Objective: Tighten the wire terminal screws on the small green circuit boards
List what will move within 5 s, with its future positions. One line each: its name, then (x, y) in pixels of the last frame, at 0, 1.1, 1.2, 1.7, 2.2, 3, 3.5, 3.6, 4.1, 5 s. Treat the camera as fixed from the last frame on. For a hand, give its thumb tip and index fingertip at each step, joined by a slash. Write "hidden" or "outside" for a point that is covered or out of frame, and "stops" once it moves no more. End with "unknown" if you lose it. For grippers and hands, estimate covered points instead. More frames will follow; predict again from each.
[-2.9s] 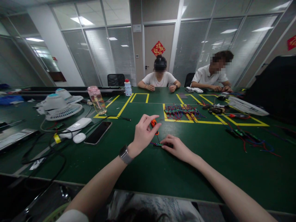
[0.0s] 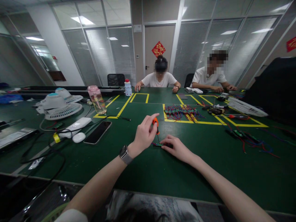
left hand: (156, 123)/(159, 116) (156, 123)/(159, 116) (156, 123)/(159, 116) (159, 123)/(154, 123) (158, 124)/(157, 121) (158, 123)/(157, 120) (155, 121)/(157, 116) (156, 122)/(158, 116) (153, 121)/(157, 117) (156, 124)/(159, 120)

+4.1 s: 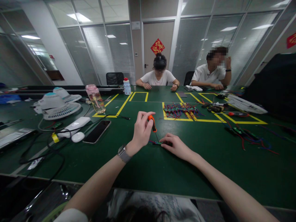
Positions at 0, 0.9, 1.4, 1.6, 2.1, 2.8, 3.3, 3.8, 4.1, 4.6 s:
left hand: (153, 119)/(156, 115) (155, 122)/(158, 119) (156, 123)/(157, 117) (160, 124)/(153, 120) (152, 122)/(154, 121) (157, 122)/(156, 117) (156, 122)/(154, 119) (154, 123)/(156, 118) (155, 123)/(156, 119) (157, 124)/(155, 118)

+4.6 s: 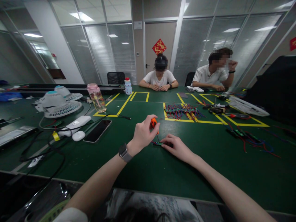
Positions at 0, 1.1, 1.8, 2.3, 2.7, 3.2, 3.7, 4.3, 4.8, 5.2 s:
orange and black screwdriver: (156, 129) (152, 124) (150, 122) (150, 138) (150, 136) (149, 132) (148, 131) (148, 132) (146, 129) (145, 128)
small green circuit board with wires: (160, 144) (161, 144) (160, 143) (163, 144) (166, 142) (163, 142) (194, 141) (234, 134) (232, 136) (232, 136)
left hand: (158, 124)/(156, 119) (151, 118)/(149, 114) (152, 122)/(156, 115) (160, 146)/(160, 143) (160, 139)/(160, 138) (158, 132)/(159, 132) (158, 130)/(159, 131) (157, 132)/(159, 132) (155, 127)/(156, 126) (153, 125)/(155, 124)
right hand: (163, 145)/(160, 144) (163, 142)/(162, 142) (162, 139)/(160, 142) (165, 146)/(159, 137) (165, 148)/(162, 135) (164, 145)/(162, 143) (196, 144)/(195, 142) (232, 136)/(233, 136) (173, 112)/(172, 112) (165, 114)/(165, 113)

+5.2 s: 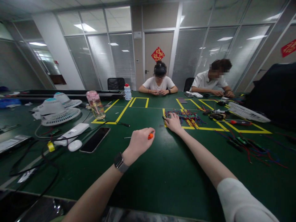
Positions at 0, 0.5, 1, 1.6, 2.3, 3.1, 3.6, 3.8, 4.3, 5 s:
orange and black screwdriver: (144, 136) (146, 125) (158, 139) (160, 140) (160, 143) (163, 142) (161, 142) (156, 140) (160, 140) (158, 142)
small green circuit board with wires: (166, 120) (162, 157) stops
left hand: (153, 134)/(154, 133) (151, 125)/(153, 121) (162, 133)/(160, 130) (164, 135)/(163, 128) (166, 137)/(166, 132) (165, 135)/(172, 127) (166, 134)/(168, 130) (158, 128)/(162, 127) (165, 134)/(164, 131) (164, 133)/(162, 133)
right hand: (165, 121)/(164, 119) (166, 158)/(161, 156) (162, 159)/(159, 159) stops

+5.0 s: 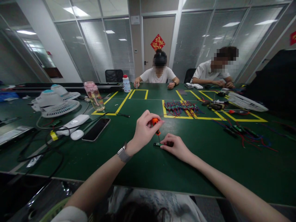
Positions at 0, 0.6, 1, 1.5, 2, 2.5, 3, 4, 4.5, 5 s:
left hand: (162, 120)/(161, 121) (160, 119)/(163, 117) (159, 119)/(162, 116) (158, 119)/(162, 117) (158, 120)/(159, 117) (160, 121)/(163, 116) (158, 119)/(162, 114) (159, 121)/(160, 117) (163, 123)/(163, 116) (160, 122)/(163, 115)

